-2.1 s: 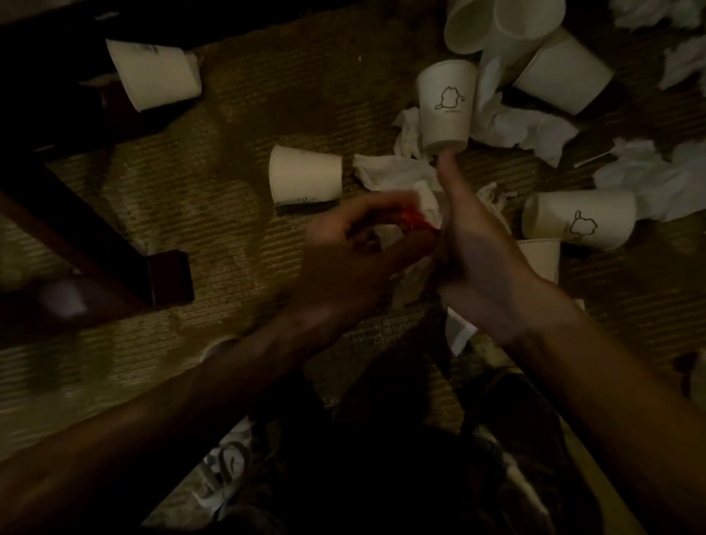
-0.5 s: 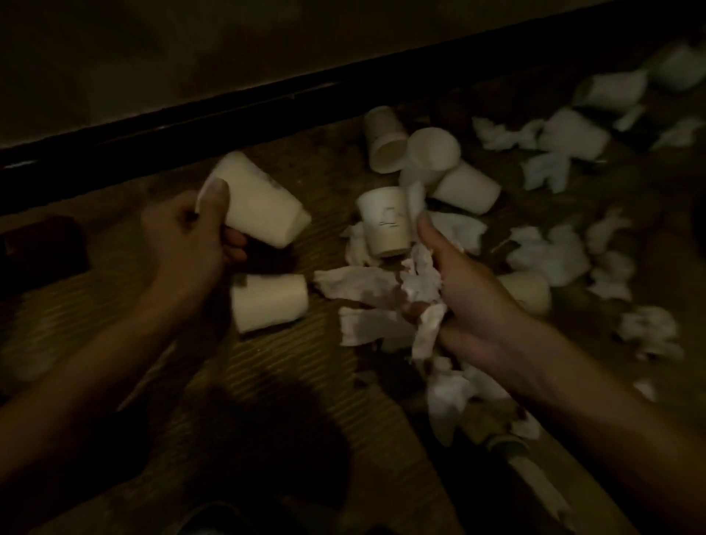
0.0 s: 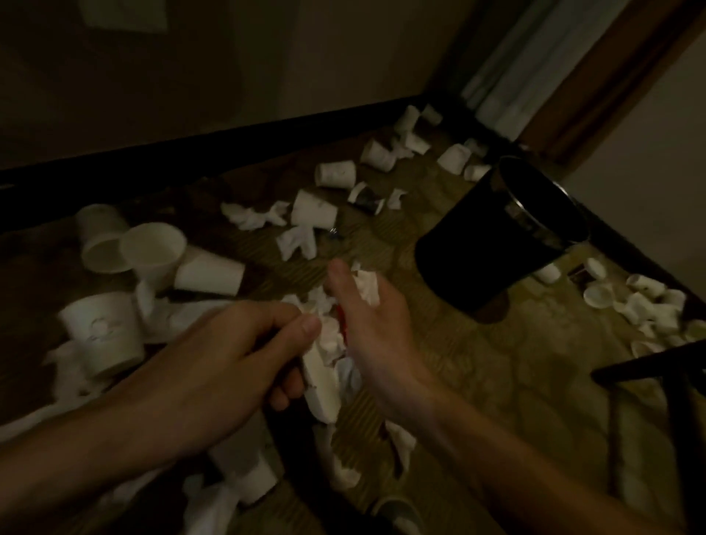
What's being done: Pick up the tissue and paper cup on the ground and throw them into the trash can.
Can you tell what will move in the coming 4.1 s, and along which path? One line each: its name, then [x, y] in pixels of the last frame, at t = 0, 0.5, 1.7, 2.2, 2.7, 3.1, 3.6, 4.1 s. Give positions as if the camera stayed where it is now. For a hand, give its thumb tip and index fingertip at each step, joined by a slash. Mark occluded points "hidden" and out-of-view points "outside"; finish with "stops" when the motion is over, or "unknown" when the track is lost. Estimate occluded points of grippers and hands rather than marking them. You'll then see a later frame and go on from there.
tissue bunch with red wrapper: [344, 309] [572, 164] hidden hidden hidden hidden hidden hidden
white paper cup: [318, 375] [556, 205] hidden hidden hidden hidden hidden hidden
small white tissue piece: [400, 443] [400, 443] [400, 443] [399, 429] [370, 386] [369, 372] [385, 374] hidden
crumpled tissue ball: hidden [403, 357] [403, 357] [403, 357] [399, 356] [394, 355] [399, 382] [328, 368]
left hand: [317, 311]/[318, 364] [566, 158]/[557, 194] [456, 364]/[443, 362] [403, 408]/[402, 415] [369, 360]/[381, 382] [358, 345]/[381, 369] [386, 333]/[402, 361] [344, 344]/[351, 347]
right hand: [332, 258]/[324, 292] [554, 137]/[554, 159] [460, 349]/[463, 348] [399, 438]/[400, 424] [412, 356]/[412, 352] [407, 360]/[410, 362] [421, 387]/[414, 381] [371, 374]/[361, 374]

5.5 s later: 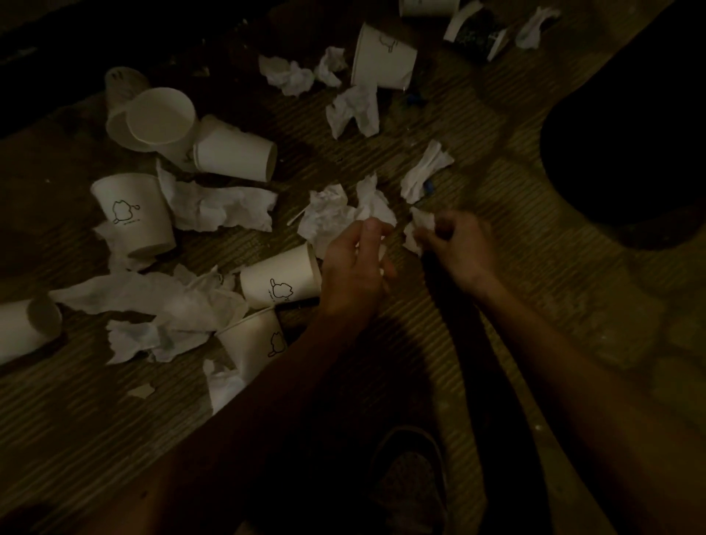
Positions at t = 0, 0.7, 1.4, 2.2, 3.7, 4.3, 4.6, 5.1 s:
white paper cup with cat drawing: [281, 277] [281, 277] [281, 277] [281, 277] [521, 66] outside outside hidden
small crumpled tissue: [419, 231] [398, 238] [335, 210] hidden hidden hidden hidden hidden
narrow crumpled tissue: [426, 170] [426, 170] [430, 160] [379, 209] [426, 4] outside outside hidden
left hand: [374, 216]/[396, 232] [353, 179]/[395, 187] [362, 185]/[366, 204] [361, 131]/[394, 161] outside outside outside outside
right hand: [415, 230]/[417, 226] [397, 241]/[409, 230] [404, 190]/[400, 179] [380, 197]/[379, 183] [561, 44]/[580, 21] outside outside [623, 194]/[639, 207]

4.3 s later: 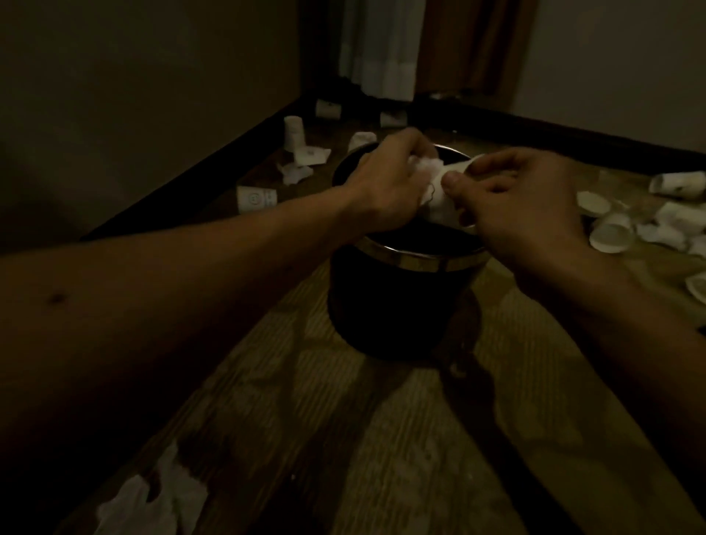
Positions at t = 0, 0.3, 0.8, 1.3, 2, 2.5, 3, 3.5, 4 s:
white paper cup with cat drawing: [455, 193] [445, 224] hidden hidden hidden hidden hidden hidden hidden
narrow crumpled tissue: [426, 179] [423, 239] hidden hidden hidden hidden hidden hidden hidden
left hand: [432, 163]/[435, 152] [429, 218]/[430, 211] [304, 378]/[281, 378] outside outside outside outside outside outside
right hand: [438, 167]/[461, 165] [429, 207]/[436, 214] [272, 460]/[296, 459] outside outside outside outside outside outside

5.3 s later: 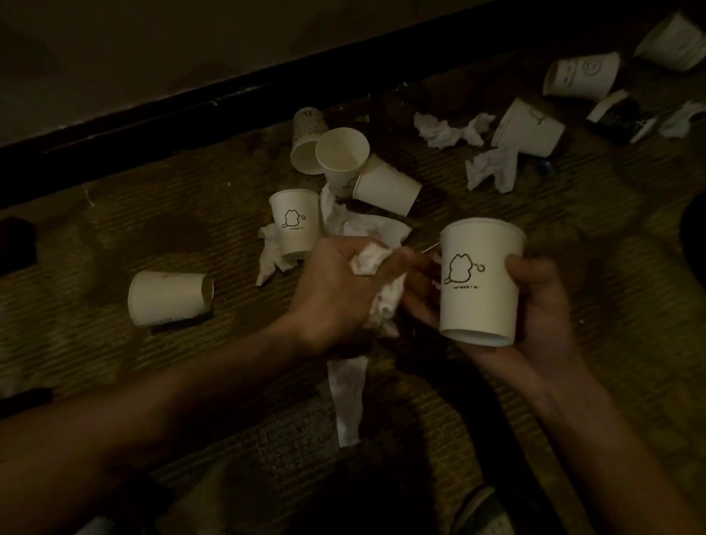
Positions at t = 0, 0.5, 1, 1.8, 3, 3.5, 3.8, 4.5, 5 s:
white paper cup with cat drawing: [481, 281] [412, 382] [434, 370] [504, 358] [567, 352] [592, 338] [621, 317] hidden outside
crumpled tissue strip: [347, 399] [347, 399] [371, 393] hidden hidden hidden hidden hidden hidden
large crumpled tissue: [458, 266] [458, 266] [458, 266] [458, 266] [473, 292] [645, 241] outside hidden outside
folded white tissue: [503, 259] [503, 259] [503, 259] [503, 259] [503, 259] [497, 277] [567, 250] hidden hidden
left hand: [412, 250]/[414, 282] [321, 323]/[332, 336] [371, 311]/[390, 328] [410, 334]/[384, 319] [486, 294]/[464, 290] [516, 285]/[504, 274] [604, 243]/[589, 272] unknown
right hand: [506, 262]/[431, 239] [408, 371]/[376, 367] [448, 361]/[386, 348] [513, 346]/[455, 329] [589, 339]/[517, 320] [610, 321]/[553, 311] [647, 307]/[608, 295] unknown

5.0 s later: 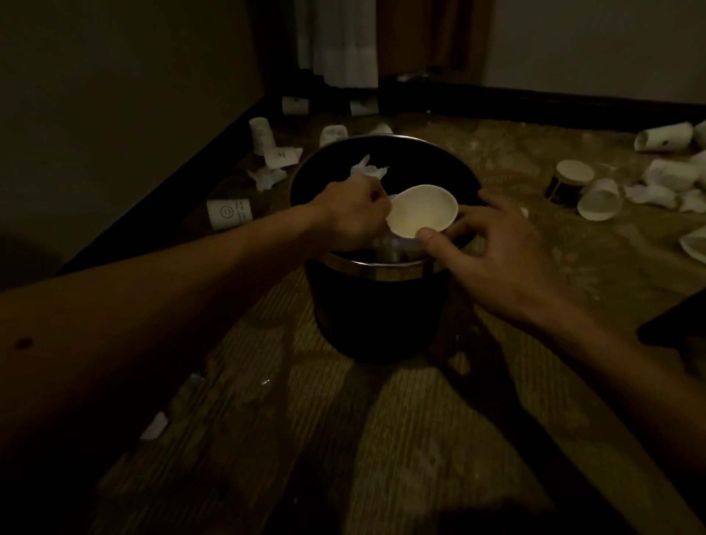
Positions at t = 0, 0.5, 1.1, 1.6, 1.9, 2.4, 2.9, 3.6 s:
left hand: [392, 196]/[394, 207] [149, 445]/[107, 469] outside outside outside outside outside outside
right hand: [419, 235]/[435, 250] outside outside outside outside outside outside outside

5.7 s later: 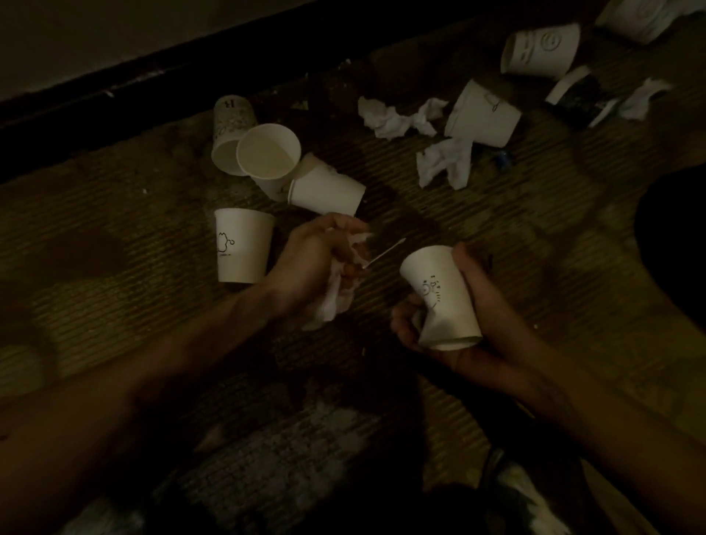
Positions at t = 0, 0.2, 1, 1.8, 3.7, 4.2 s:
white paper cup with small doodle print: [441, 298] [432, 310] [487, 281] [517, 279] hidden hidden
wide wrinkled tissue: [336, 287] [385, 310] [384, 286] hidden hidden hidden
small paper scrap: hidden hidden [446, 292] [480, 288] hidden hidden
left hand: [352, 251]/[365, 240] [393, 222]/[387, 253] [404, 218]/[390, 225] [395, 255]/[375, 249] unknown
right hand: [448, 251]/[396, 287] [440, 256]/[375, 283] [498, 238]/[445, 255] [551, 243]/[490, 252] unknown

